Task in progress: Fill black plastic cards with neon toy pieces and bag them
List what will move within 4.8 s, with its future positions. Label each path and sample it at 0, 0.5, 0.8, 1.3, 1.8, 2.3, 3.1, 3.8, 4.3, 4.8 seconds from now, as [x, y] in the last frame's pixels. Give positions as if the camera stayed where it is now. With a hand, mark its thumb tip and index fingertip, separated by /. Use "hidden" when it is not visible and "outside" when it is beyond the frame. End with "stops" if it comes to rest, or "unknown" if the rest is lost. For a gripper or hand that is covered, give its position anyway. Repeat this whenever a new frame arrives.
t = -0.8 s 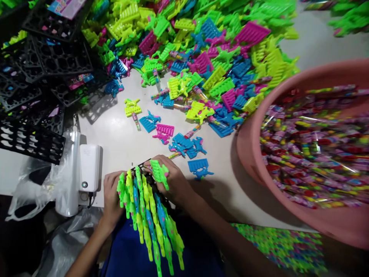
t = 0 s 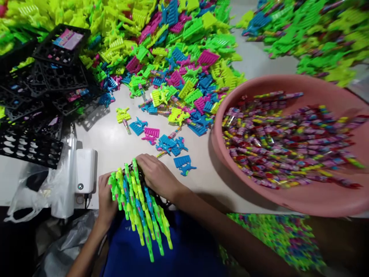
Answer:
blue toy piece: [167, 143] [170, 143] [173, 161] [166, 170] [149, 180] [144, 180] hidden hidden hidden hidden
yellow toy piece: [123, 115] [123, 115] [123, 115] [123, 115] [123, 115] [123, 115] [119, 120] [184, 166] [165, 186] [155, 191]
left hand: [119, 186]/[121, 177] [119, 187]/[120, 179] [119, 186]/[121, 181] [122, 187]/[122, 180] [121, 185]/[124, 175] [120, 184]/[123, 173] [117, 185]/[122, 174] [121, 187]/[121, 184] unknown
right hand: [144, 167]/[133, 165] [169, 160]/[171, 162] [166, 171]/[172, 159] [151, 173]/[149, 173] [149, 176]/[142, 177] [146, 177]/[135, 172] [133, 126]/[124, 112] [165, 169]/[164, 166] [156, 189]/[147, 182] [154, 183]/[145, 186]

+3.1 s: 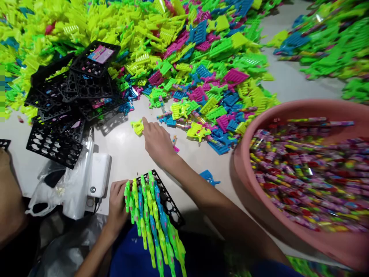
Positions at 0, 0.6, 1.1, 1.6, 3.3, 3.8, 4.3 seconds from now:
yellow toy piece: [138, 128] [205, 186] [181, 203] [168, 206] hidden hidden hidden
yellow toy piece: [179, 110] [179, 110] [179, 110] [179, 110] [182, 152] [185, 214] [172, 219]
left hand: [129, 194]/[135, 183] [132, 195]/[131, 192] unknown
right hand: [151, 136]/[143, 120] [182, 185]/[180, 182] [169, 205]/[160, 195] [168, 198]/[157, 199] [187, 152]/[177, 144] [176, 211]/[167, 204] [169, 206]/[163, 210]

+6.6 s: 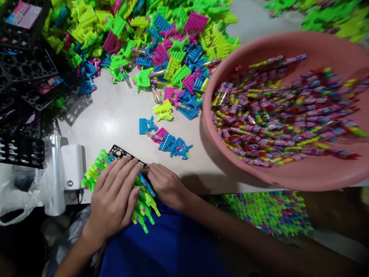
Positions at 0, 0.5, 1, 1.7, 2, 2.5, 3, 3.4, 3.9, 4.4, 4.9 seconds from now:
black plastic card filled with neon toys: [122, 183] [122, 184] [113, 180] [112, 180] [112, 180] [112, 179] [110, 178] [111, 176] [112, 175] [123, 192] [122, 194]
green toy piece: [143, 78] [143, 78] [143, 78] [147, 119] [164, 134] [167, 160] [157, 182] [152, 188] [140, 184] hidden hidden
yellow toy piece: [164, 111] [164, 111] [162, 121] [155, 177] [155, 177] [155, 177] [155, 177] [155, 177] [163, 158] [166, 165] [141, 159]
left hand: [134, 187]/[144, 164] [131, 183]/[141, 167] [110, 172]/[124, 160] [114, 176]/[129, 160] [114, 176]/[128, 163] [114, 180]/[128, 167] [114, 180]/[128, 167] [117, 183]/[128, 167] [116, 183]/[128, 168] [103, 187]/[116, 165] [110, 165]/[118, 155]
right hand: [147, 175]/[143, 180] [152, 169]/[140, 170] [180, 111]/[171, 103] [159, 125]/[152, 122] [150, 148]/[146, 146] [149, 165]/[146, 165] [147, 180]/[140, 177] [152, 185]/[138, 179] [159, 180]/[159, 174] [185, 173]/[177, 161] [156, 159]/[148, 152]

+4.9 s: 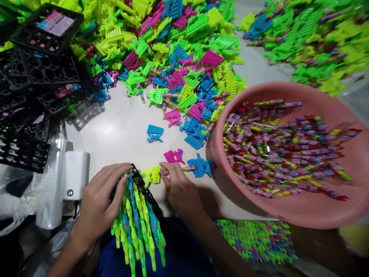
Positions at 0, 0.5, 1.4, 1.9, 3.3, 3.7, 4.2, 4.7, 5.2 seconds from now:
black plastic card filled with neon toys: [136, 215] [135, 216] [134, 210] [139, 211] [137, 217] [137, 217] [136, 211] [138, 220] [142, 220]
yellow toy piece: [152, 175] [150, 167] [133, 175] [137, 169] hidden hidden hidden hidden hidden
blue toy piece: [199, 166] [199, 166] [199, 166] [194, 167] [153, 174] [142, 190] [136, 184] hidden hidden
green toy piece: [156, 95] [156, 95] [156, 95] [156, 95] [156, 95] [156, 95] [156, 95] [164, 118] [182, 204]
left hand: [124, 180]/[134, 170] [126, 179]/[135, 169] [124, 178]/[135, 162] [125, 179]/[135, 166] [132, 179]/[137, 168] [132, 179]/[137, 166] [130, 179]/[135, 167] [131, 179]/[136, 168] [134, 180]/[138, 169]
right hand: [164, 175]/[157, 167] [137, 169]/[134, 160] [135, 169]/[127, 165] [184, 185]/[185, 184] [144, 176]/[137, 175] [144, 183]/[134, 179] [148, 134]/[138, 132] [177, 133]/[170, 125] [160, 194]/[159, 195]

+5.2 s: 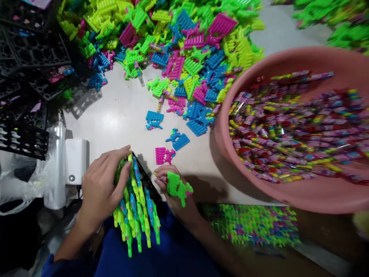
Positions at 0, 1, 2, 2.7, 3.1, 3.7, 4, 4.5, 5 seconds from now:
green toy piece: [158, 87] [158, 87] [179, 191] [148, 189] hidden hidden hidden hidden hidden
green toy piece: [133, 65] [133, 65] [133, 65] [133, 65] [133, 65] [120, 110] [181, 136] [186, 187] [174, 202]
right hand: [158, 179]/[156, 180] [147, 172]/[139, 175] [157, 182]/[155, 183] [151, 185]/[142, 183] [154, 124]/[145, 120] [133, 119]/[128, 110] [175, 160]/[168, 153] [163, 179]/[165, 181] [162, 194]/[152, 192]

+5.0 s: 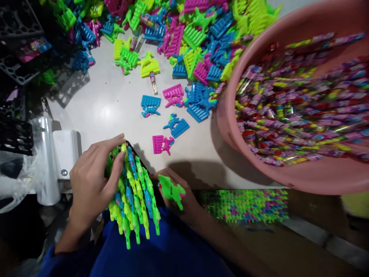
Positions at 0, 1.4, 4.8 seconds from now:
black plastic card filled with neon toys: [133, 192] [131, 198] [124, 189]
left hand: [122, 155]/[126, 141] [120, 156]/[124, 142] [78, 192]/[86, 157]
right hand: [159, 184]/[149, 183] [149, 96]/[146, 78] unknown

